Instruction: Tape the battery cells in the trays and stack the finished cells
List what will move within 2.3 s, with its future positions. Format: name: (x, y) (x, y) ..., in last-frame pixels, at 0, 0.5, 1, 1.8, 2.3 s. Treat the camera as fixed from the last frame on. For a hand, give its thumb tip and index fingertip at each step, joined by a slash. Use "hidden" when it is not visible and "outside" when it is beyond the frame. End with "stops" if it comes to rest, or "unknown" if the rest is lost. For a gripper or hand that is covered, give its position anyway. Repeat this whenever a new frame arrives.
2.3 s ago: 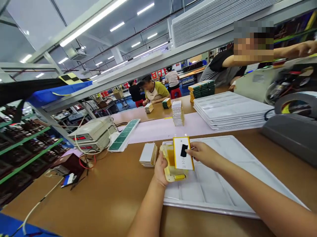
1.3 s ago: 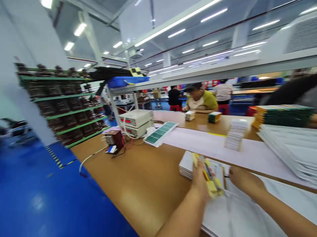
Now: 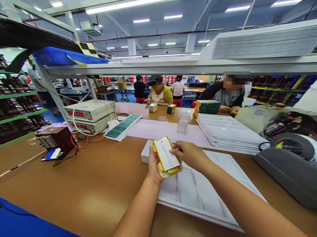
yellow plastic jig: (166, 165) (162, 163) (152, 137) (154, 143) (128, 146)
white battery cell with yellow edges: (166, 153) (163, 153) hidden hidden (146, 143)
black-tipped tweezers: hidden (209, 180) (210, 178) (211, 177) (218, 173)
left hand: (153, 146)/(168, 145) (162, 151)/(164, 143) (159, 131)/(157, 129) (162, 142)/(154, 137) (134, 139)/(125, 138)
right hand: (172, 150)/(175, 152) (211, 178)/(213, 182) (211, 178)/(211, 179) (212, 178)/(213, 180) (220, 176)/(218, 175)

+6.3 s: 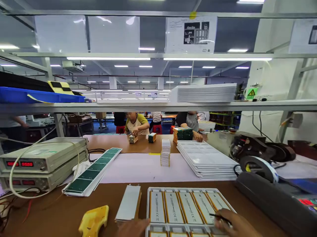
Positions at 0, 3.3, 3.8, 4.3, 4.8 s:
black-tipped tweezers: (220, 218) (211, 231) (211, 231) stops
right hand: (215, 223)/(214, 224) (213, 231)/(207, 235) (211, 231)/(207, 236) stops

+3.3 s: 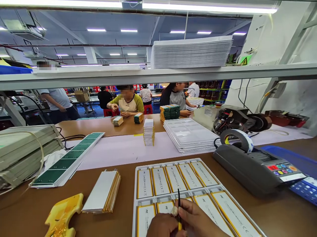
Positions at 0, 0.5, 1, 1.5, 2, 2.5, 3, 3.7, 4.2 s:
left hand: (187, 232)/outside (184, 236)/outside (185, 236)/outside outside outside outside stops
right hand: (180, 211)/(175, 212) (179, 211)/(175, 214) (178, 211)/(175, 214) (178, 211)/(175, 215) (177, 212)/(174, 216) (177, 211)/(175, 216) (178, 213)/(175, 217) stops

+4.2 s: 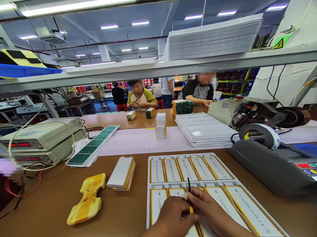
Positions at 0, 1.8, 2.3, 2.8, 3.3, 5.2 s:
black-tipped tweezers: (190, 196) outside outside (308, 177) (268, 183) hidden
strip of white tape: hidden hidden hidden outside (265, 191) (254, 183)
right hand: (189, 194)/(186, 199) outside outside unknown

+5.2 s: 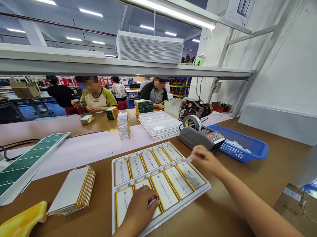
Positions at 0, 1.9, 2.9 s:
strip of white tape: (190, 159) (188, 170) (188, 170)
strip of white tape: hidden (189, 156) (178, 178)
right hand: (186, 166)/(188, 164) (192, 156)/(193, 156) (223, 133)/(220, 132)

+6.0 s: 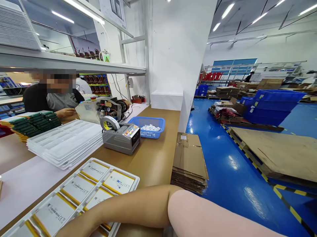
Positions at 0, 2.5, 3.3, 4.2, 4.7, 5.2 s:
black-tipped tweezers: hidden hidden outside (143, 136) (141, 136) (142, 154)

